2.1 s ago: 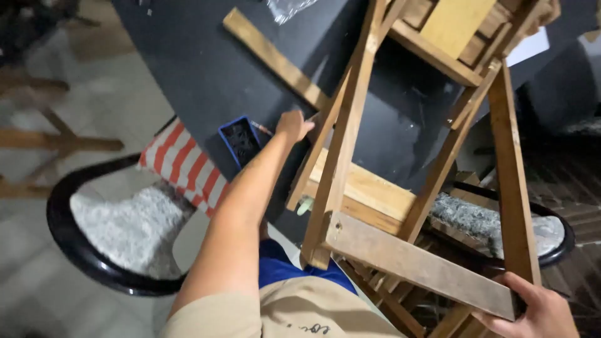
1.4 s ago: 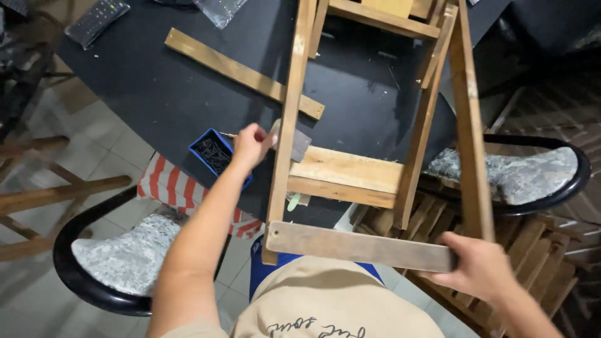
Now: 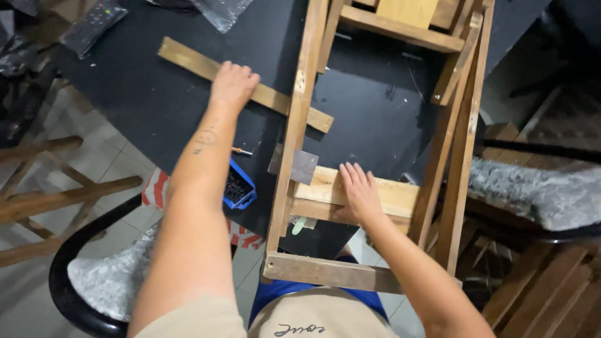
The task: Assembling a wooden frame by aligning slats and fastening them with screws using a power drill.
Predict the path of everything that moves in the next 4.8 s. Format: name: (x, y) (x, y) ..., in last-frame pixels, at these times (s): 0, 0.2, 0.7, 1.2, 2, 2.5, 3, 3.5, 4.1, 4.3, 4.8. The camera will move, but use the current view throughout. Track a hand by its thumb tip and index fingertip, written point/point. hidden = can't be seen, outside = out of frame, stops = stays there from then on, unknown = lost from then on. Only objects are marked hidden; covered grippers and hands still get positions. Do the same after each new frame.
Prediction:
loose wooden slat: (245, 85) (203, 70) (177, 44) (360, 110) (388, 103) (380, 101) (376, 101) (377, 103) (392, 127) (395, 129) (374, 105)
left hand: (251, 80)/(251, 83) (207, 73)/(212, 66) (169, 79)/(174, 36) (333, 117)/(357, 102) (377, 107)/(391, 94) (288, 79)/(283, 78) (280, 81)/(276, 78) (282, 85)/(278, 79) (287, 105)/(290, 101) (292, 105)/(294, 103) (281, 85)/(276, 81)
right hand: (335, 218)/(341, 165) (333, 215)/(341, 166) (365, 149)/(374, 138) (457, 128)/(462, 123) (458, 134)/(475, 110) (472, 124)/(472, 116) (473, 123)/(472, 118) (471, 127)/(472, 120) (492, 155)/(494, 157) (494, 155)/(496, 158) (469, 122)/(472, 114)

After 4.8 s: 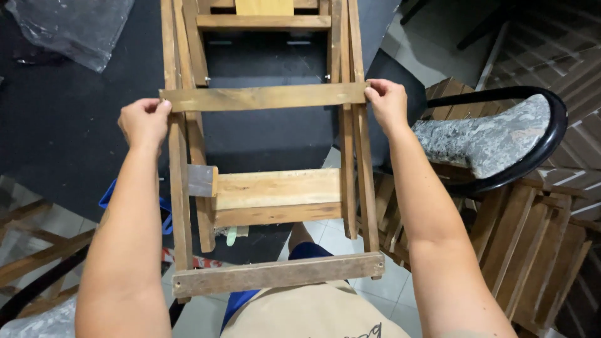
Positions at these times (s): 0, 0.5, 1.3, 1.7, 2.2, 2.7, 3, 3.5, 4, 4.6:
left hand: (166, 103)/(161, 100) (168, 102)/(165, 101) (162, 100)/(171, 84) (173, 115)/(167, 99) (170, 114)/(169, 93) (165, 96)/(163, 92) (167, 96)/(166, 93) (169, 90)/(165, 94) (173, 88)/(168, 90) (112, 218)/(116, 223)
right hand: (366, 88)/(366, 79) (359, 104)/(367, 78) (366, 98)/(361, 78) (366, 112)/(362, 83) (363, 105)/(363, 79) (362, 91)/(368, 85) (364, 89)/(372, 87) (363, 89)/(367, 89) (367, 87)/(371, 85) (378, 90)/(383, 89)

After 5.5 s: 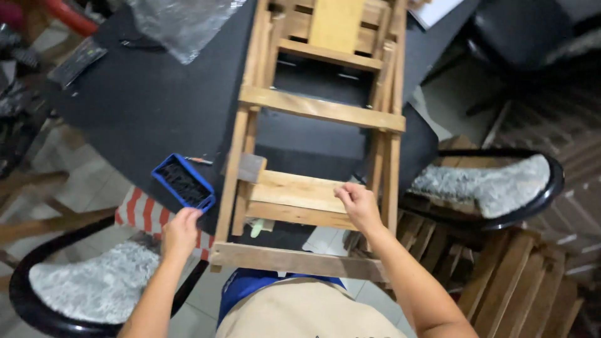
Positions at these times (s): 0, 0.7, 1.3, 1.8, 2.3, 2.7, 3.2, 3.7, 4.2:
left hand: (195, 210)/(199, 209) (237, 221)/(236, 230) (329, 315)/(319, 316) outside outside outside outside outside outside
right hand: (337, 190)/(337, 195) (432, 334)/(416, 333) outside unknown

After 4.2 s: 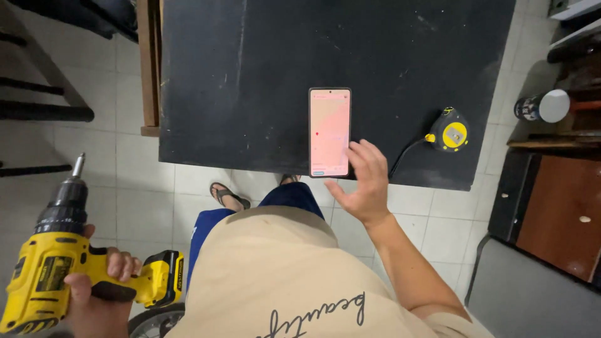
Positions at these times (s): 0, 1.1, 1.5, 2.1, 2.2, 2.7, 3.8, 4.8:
yellow cordless drill: (73, 274) (113, 266) (117, 264) (120, 265) (120, 267) (105, 284) (97, 285) (161, 289)
silver screwdriver bit: (79, 165) (126, 166) (129, 165) (132, 166) (133, 167) (106, 182) (89, 209) hidden
left hand: (71, 279)/(91, 231) (113, 275)/(123, 236) (116, 272)/(125, 234) (122, 271)/(128, 234) (121, 273)/(129, 234) (113, 283)/(114, 247) (129, 274)/(118, 262) (180, 291)/(170, 297)
right hand: (325, 181)/(346, 151) (321, 186)/(331, 157) (323, 182)/(337, 150) (321, 200)/(324, 178) (320, 201)/(321, 177) (331, 200)/(344, 174) (333, 153)/(354, 121) (322, 141)/(342, 101)

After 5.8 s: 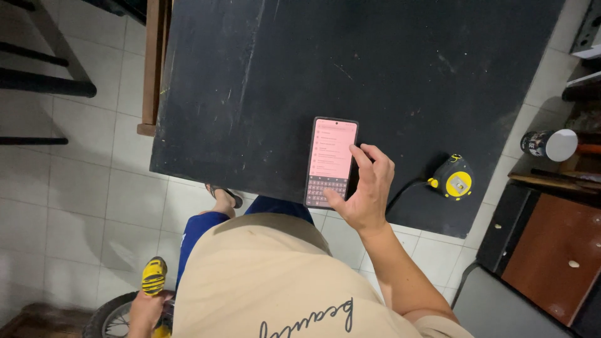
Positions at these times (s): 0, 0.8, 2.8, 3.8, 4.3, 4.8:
yellow cordless drill: (155, 286) (163, 285) (90, 320) (49, 223) outside outside
left hand: (170, 295)/(161, 294) (175, 295)/(167, 294) (118, 324)/(114, 328) (60, 228)/(50, 210) outside outside
right hand: (325, 188)/(353, 148) (319, 179)/(350, 139) (159, 131)/(168, 79) (59, 195)/(60, 170) outside outside

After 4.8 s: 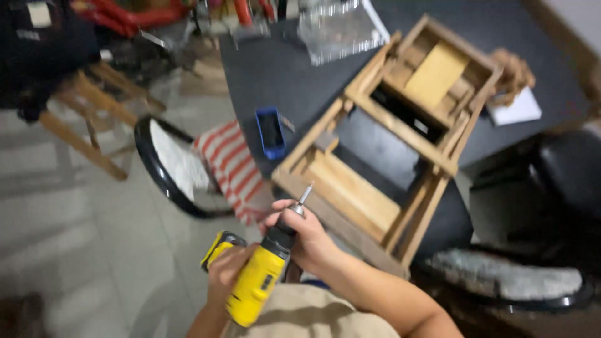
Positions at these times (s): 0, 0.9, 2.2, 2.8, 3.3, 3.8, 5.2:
yellow cordless drill: (252, 274) (190, 131) (208, 123) (242, 142) (280, 198) (289, 232) outside
silver screwdriver bit: (306, 193) (273, 67) (299, 102) (299, 102) (299, 102) (299, 102) hidden
drill bit with orange collar: (288, 124) (288, 124) (276, 67) (307, 93) (383, 164) (396, 242) outside
left hand: (261, 264)/(259, 252) (198, 141)/(211, 133) (213, 132)/(229, 129) (249, 158)/(265, 152) (296, 214)/(304, 212) (291, 253)/(298, 246) outside
right hand: (288, 214)/(278, 210) (278, 66)/(275, 68) (276, 71)/(277, 69) (311, 93)/(310, 92) (387, 164)/(379, 164) (423, 257)/(406, 244) outside

